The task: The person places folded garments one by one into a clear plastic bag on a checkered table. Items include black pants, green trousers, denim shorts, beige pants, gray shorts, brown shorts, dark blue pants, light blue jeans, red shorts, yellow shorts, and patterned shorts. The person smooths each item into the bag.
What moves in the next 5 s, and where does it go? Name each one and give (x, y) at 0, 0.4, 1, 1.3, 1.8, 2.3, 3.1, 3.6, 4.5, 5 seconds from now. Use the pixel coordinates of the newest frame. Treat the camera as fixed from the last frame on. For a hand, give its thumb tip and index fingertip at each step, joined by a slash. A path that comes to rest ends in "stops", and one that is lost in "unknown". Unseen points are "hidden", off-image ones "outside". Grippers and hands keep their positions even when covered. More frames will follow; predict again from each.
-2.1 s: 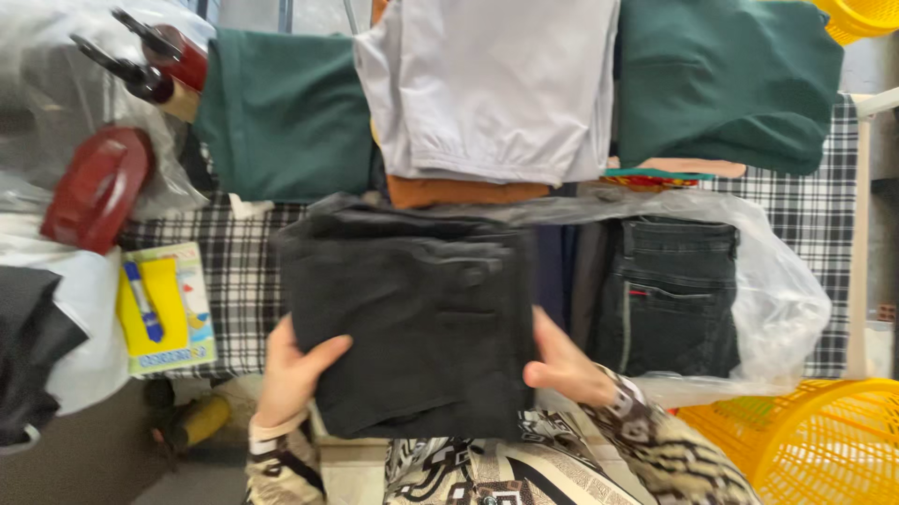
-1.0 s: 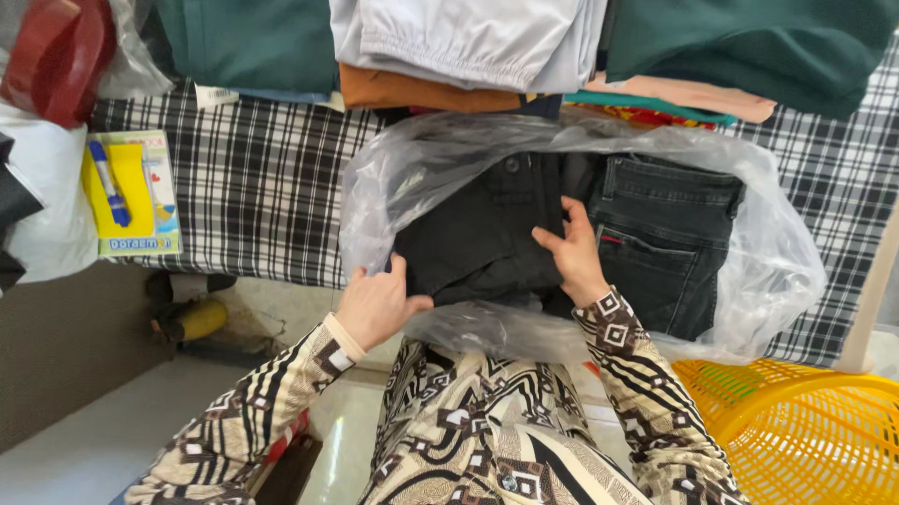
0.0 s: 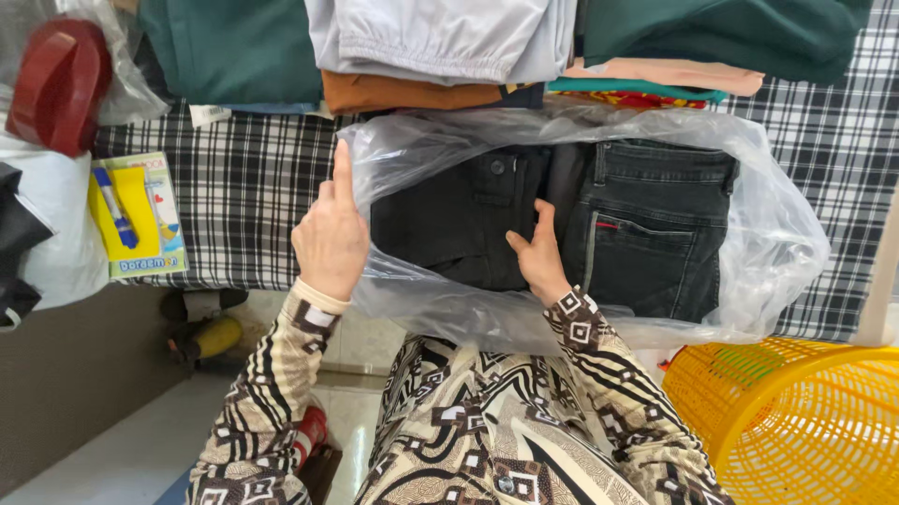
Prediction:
folded black pants: (457, 217) (478, 222) (454, 226) stops
clear plastic bag: (576, 227) (583, 238) (528, 235) (549, 237) (604, 236) (577, 233) (535, 227) (559, 218) (575, 229) (485, 236)
left hand: (350, 215)/(336, 147) (472, 272)/(475, 207) (685, 294)/(718, 239) (665, 290)/(705, 224) (394, 199)/(347, 177) (333, 167)/(303, 163) (384, 218)/(369, 163) (366, 180)/(358, 160) (381, 170)/(370, 131) (716, 161)/(707, 161)
right hand: (510, 235)/(532, 202) (481, 255)/(492, 209) (783, 240)/(790, 236) (878, 271)/(876, 255) (586, 213)/(592, 162) (573, 147)/(576, 101) (501, 235)/(488, 196) (604, 156)/(627, 123) (752, 230)/(799, 202) (749, 259)/(759, 243)

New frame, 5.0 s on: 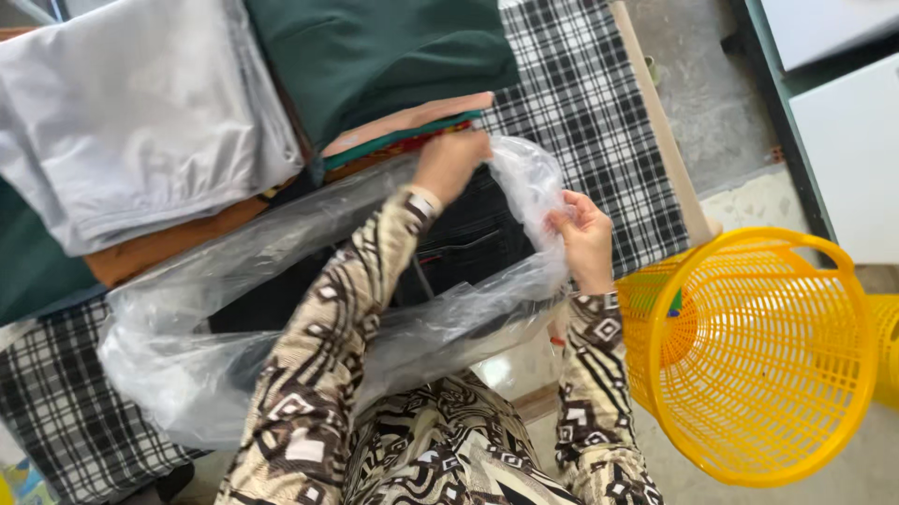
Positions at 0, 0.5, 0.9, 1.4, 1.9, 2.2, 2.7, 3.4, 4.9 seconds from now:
clear plastic bag: (344, 288) (371, 276) (360, 279) (355, 280) (353, 267) (297, 276) (338, 289) stops
folded green trousers: (35, 260) (35, 260) (35, 260) (35, 260) (35, 260) (35, 260) (35, 260) (35, 260) outside
left hand: (483, 148)/(479, 150) (451, 320)/(444, 289) (362, 447)/(353, 405) (250, 362)/(159, 367) (173, 399)/(121, 390) (132, 329)/(100, 299) (248, 338)/(230, 304) (28, 320)/(30, 306) outside
right hand: (555, 212)/(559, 195) (566, 277)/(550, 251) (524, 352)/(513, 323) (261, 298)/(214, 276) (211, 227)/(214, 224) (250, 316)/(209, 304) (335, 352)/(281, 329) (137, 335)/(108, 316) (10, 228)/(35, 217)

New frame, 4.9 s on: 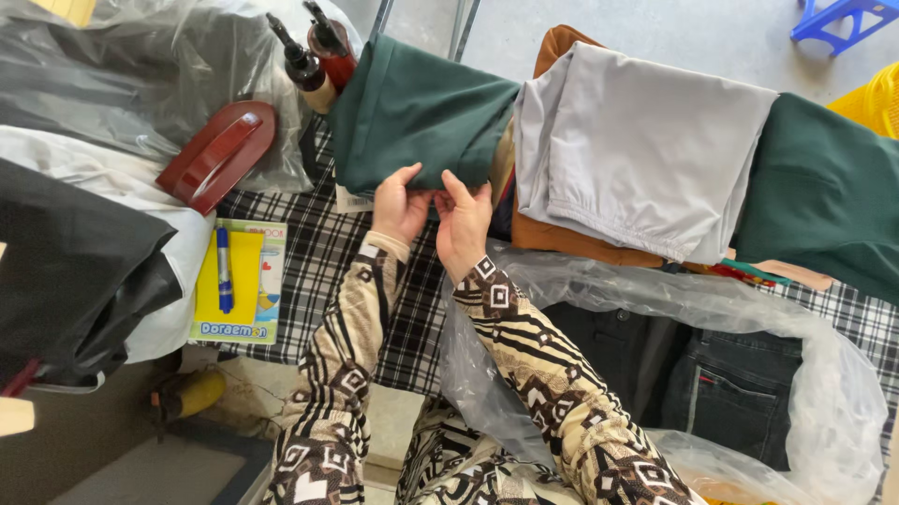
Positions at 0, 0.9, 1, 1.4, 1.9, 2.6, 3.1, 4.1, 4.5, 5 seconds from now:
clear plastic bag: (667, 379) (667, 379) (667, 379) (667, 379) (667, 379) (667, 379) (667, 379) (731, 388) (758, 386) (706, 385)
folded green trousers: (421, 119) (395, 148) (387, 150) (388, 157) (409, 214) (812, 399) (784, 412) (789, 423) (782, 405) (771, 407)
left hand: (414, 162)/(419, 158) (351, 200)/(364, 204) (349, 205)/(361, 204) (351, 210)/(358, 192) (346, 242)/(349, 212) (714, 406)/(711, 369) (708, 379)/(689, 362) (803, 398)/(822, 361) (820, 351)/(814, 310) (812, 436)/(842, 375)
right hand: (459, 172)/(466, 170) (482, 135)/(453, 146) (455, 132)/(461, 146) (433, 127)/(443, 139) (464, 182)/(450, 179) (859, 446)/(851, 410) (831, 430)/(838, 404) outside (896, 449)/outside outside

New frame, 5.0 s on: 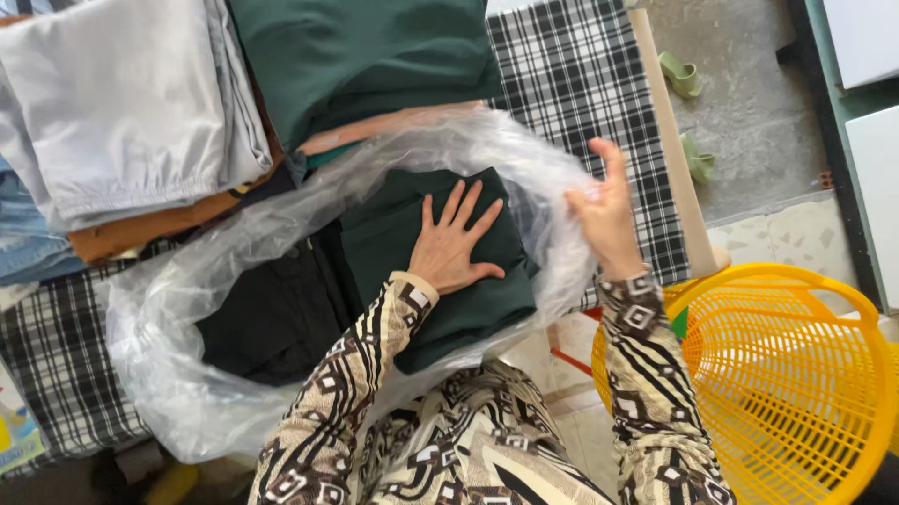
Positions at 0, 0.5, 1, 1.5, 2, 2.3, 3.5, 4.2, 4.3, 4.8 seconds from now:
clear plastic bag: (351, 281) (351, 267) (369, 275) stops
folded green trousers: (438, 267) (436, 248) (449, 258) (431, 253) (451, 237) stops
folded blue denim shorts: (28, 231) (28, 231) (28, 231) (28, 231) (28, 231) (28, 231) (7, 157) outside outside (194, 338)
left hand: (503, 271)/(500, 198) (477, 303)/(481, 244) (445, 254)/(421, 205) (419, 275)/(394, 220) (224, 352)/(170, 302) (92, 293)/(100, 272) outside/(27, 203) outside/(3, 216) outside (151, 397)/(174, 386)
right hand: (566, 190)/(593, 136) (543, 335)/(538, 305) (461, 222)/(454, 190) (425, 217)/(432, 161) (201, 340)/(157, 306) (62, 284)/(56, 254) (79, 186)/(103, 170) (36, 182)/(71, 155) (6, 215)/(41, 178) (282, 375)/(293, 315)

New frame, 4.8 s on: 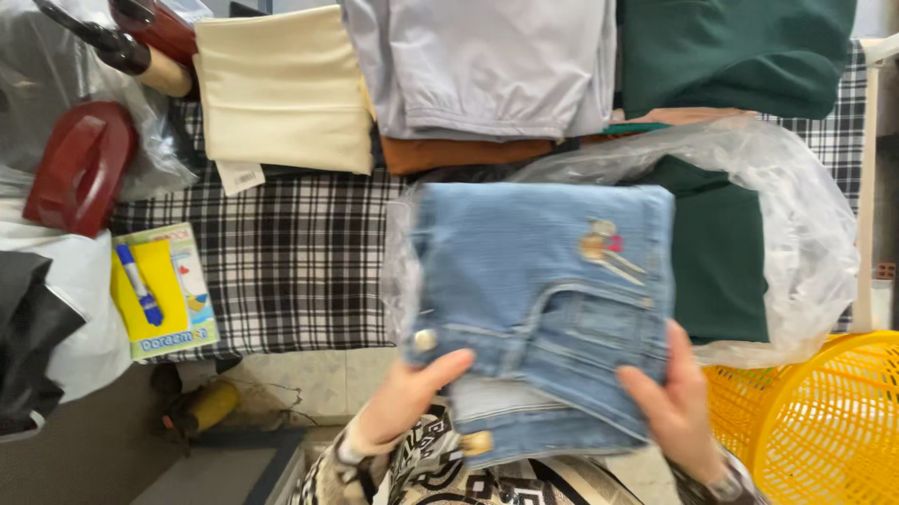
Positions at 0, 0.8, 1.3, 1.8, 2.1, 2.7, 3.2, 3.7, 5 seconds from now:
clear plastic bag: (632, 245) (639, 264) (641, 267) (623, 275) stops
folded blue denim shorts: (541, 316) (545, 274) (539, 268) (548, 277) (539, 273) (531, 261) stops
left hand: (463, 360)/(468, 354) (520, 368)/(487, 335) (531, 417)/(506, 406) (564, 325)/(540, 251) (527, 344)/(553, 286) (519, 329)/(538, 286) (511, 339)/(509, 247) (457, 283)/(453, 257) (331, 153)/(347, 153)
right hand: (624, 369)/(636, 315) (595, 287)/(588, 263) (583, 296)/(582, 268) (582, 295)/(586, 263) (580, 288)/(585, 257) (530, 319)/(540, 264) (529, 300)/(535, 248) (528, 297)/(526, 240) (356, 123)/(360, 132)

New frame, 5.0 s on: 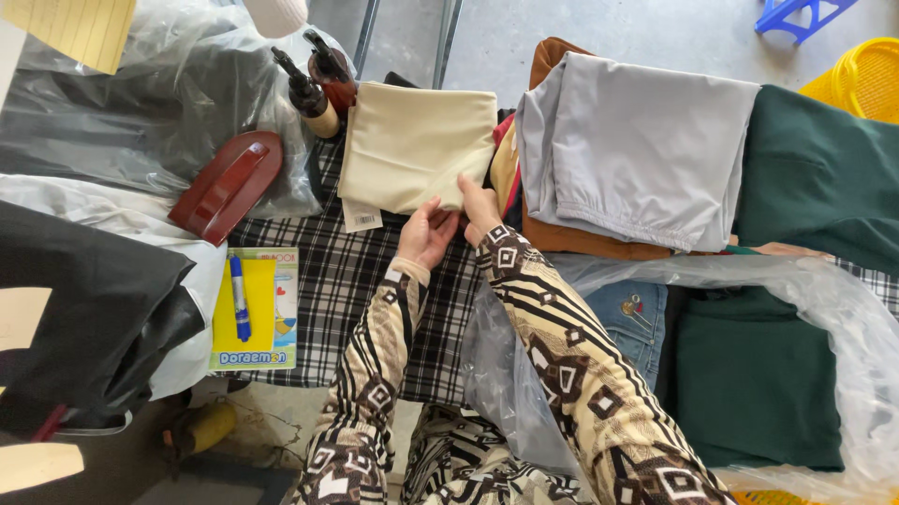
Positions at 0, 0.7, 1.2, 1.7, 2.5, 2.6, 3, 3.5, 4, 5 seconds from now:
clear plastic bag: (681, 372) (681, 372) (681, 372) (681, 372) (681, 372) (681, 372) (693, 363) (686, 354) (749, 374) (755, 374)
folded beige pants: (419, 147) (418, 150) (418, 212) (693, 390) (825, 384) (837, 391) (865, 404) (819, 378) (829, 395) (812, 371)
left hand: (433, 197)/(443, 199) (317, 173)/(347, 160) (319, 228)/(333, 240) (534, 415)/(518, 349) (752, 395)/(727, 364) (773, 442)/(746, 405) (814, 420)/(795, 382) (838, 435)/(858, 365) (831, 405)/(837, 349) (837, 454)/(859, 387)
right hand: (462, 174)/(458, 181) (472, 176)/(465, 179) (480, 226)/(476, 198) (867, 491)/(854, 422) (884, 429)/outside (880, 436)/outside outside outside/(895, 318) (864, 370)/(891, 335) outside

